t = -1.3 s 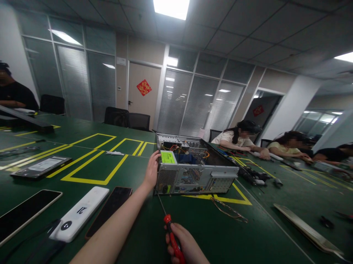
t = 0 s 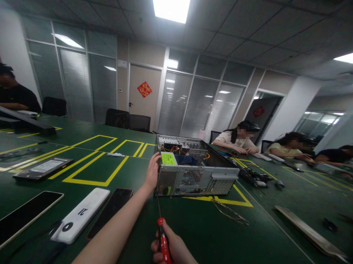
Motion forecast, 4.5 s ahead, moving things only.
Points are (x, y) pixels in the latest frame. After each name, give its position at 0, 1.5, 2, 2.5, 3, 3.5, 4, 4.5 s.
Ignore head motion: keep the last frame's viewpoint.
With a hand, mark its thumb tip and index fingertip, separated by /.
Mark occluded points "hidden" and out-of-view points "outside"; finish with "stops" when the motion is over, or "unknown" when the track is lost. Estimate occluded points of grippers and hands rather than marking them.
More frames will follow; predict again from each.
right hand: (165, 220)/(157, 235) (163, 223)/(160, 234) (163, 223)/(162, 238) (164, 223)/(163, 237) (168, 219)/(161, 232) (166, 221)/(159, 233) (165, 217)/(159, 228) (163, 240)/(157, 226)

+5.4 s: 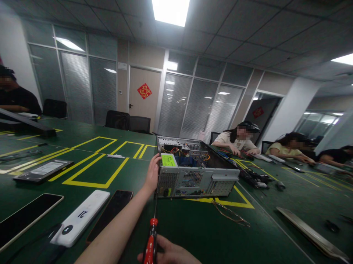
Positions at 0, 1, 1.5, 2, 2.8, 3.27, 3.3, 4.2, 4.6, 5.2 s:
red and black screwdriver: (153, 233) (154, 232) (165, 231) (160, 233) (163, 231) (170, 233) (172, 234) (186, 234) (186, 234) (189, 234)
right hand: outside/(147, 237) (159, 256)/(147, 238) (165, 231)/(157, 237) (162, 237)/(157, 241) (165, 230)/(160, 237) (169, 230)/(164, 235) (170, 231)/(165, 235) (183, 233)/(180, 228) (182, 230)/(180, 227) (184, 228)/(183, 232)

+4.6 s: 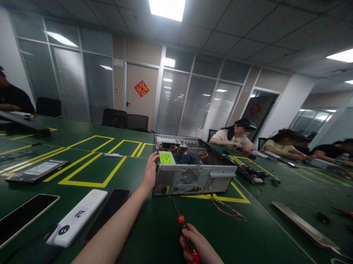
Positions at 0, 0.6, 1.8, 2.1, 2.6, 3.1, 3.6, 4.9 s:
right hand: (180, 227)/(179, 223) (182, 224)/(182, 228) (187, 218)/(184, 224) (190, 220)/(183, 227) (188, 221)/(180, 223) (189, 230)/(180, 232) (185, 225)/(186, 235) (190, 230)/(183, 233)

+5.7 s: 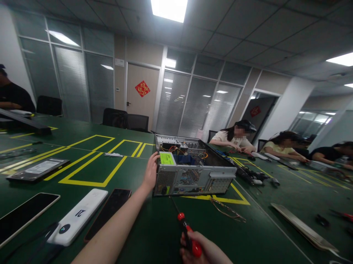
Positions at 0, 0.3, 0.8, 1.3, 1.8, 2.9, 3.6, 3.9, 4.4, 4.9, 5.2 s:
red and black screwdriver: (185, 227) (180, 230) (185, 228) (186, 227) (188, 227) (187, 228) (185, 230) (187, 229) (179, 235) (172, 230) (173, 230)

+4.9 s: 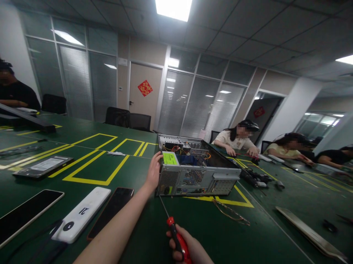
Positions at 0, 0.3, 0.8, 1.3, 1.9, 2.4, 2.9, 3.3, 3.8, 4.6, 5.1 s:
red and black screwdriver: (174, 232) (175, 231) (166, 233) (168, 231) (175, 218) (176, 215) (170, 213) (177, 210) (172, 211) (170, 213) (177, 212)
right hand: (174, 222)/(168, 233) (174, 221)/(168, 232) (166, 223)/(159, 236) (166, 221)/(162, 236) (175, 209)/(166, 221) (176, 206)/(169, 218) (179, 236)/(164, 213) (182, 207)/(169, 213) (185, 231)/(167, 211) (181, 231)/(163, 210) (183, 221)/(166, 217)

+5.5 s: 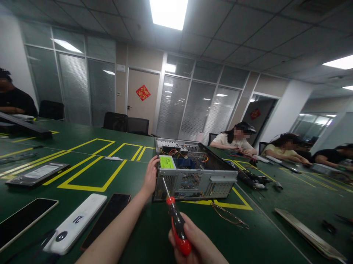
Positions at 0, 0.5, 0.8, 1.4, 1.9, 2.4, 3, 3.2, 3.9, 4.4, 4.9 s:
red and black screwdriver: (174, 214) (186, 217) (184, 217) (184, 217) (184, 217) (185, 214) (190, 216) (189, 214) (190, 217) (189, 214) (183, 218)
right hand: (183, 220)/(168, 217) (190, 226)/(177, 217) (190, 226)/(176, 217) (189, 226)/(175, 217) (189, 227)/(175, 218) (190, 218)/(177, 213) (200, 216)/(182, 213) (201, 229)/(186, 212) (198, 214)/(182, 214) (197, 223)/(183, 221) (196, 239)/(178, 213)

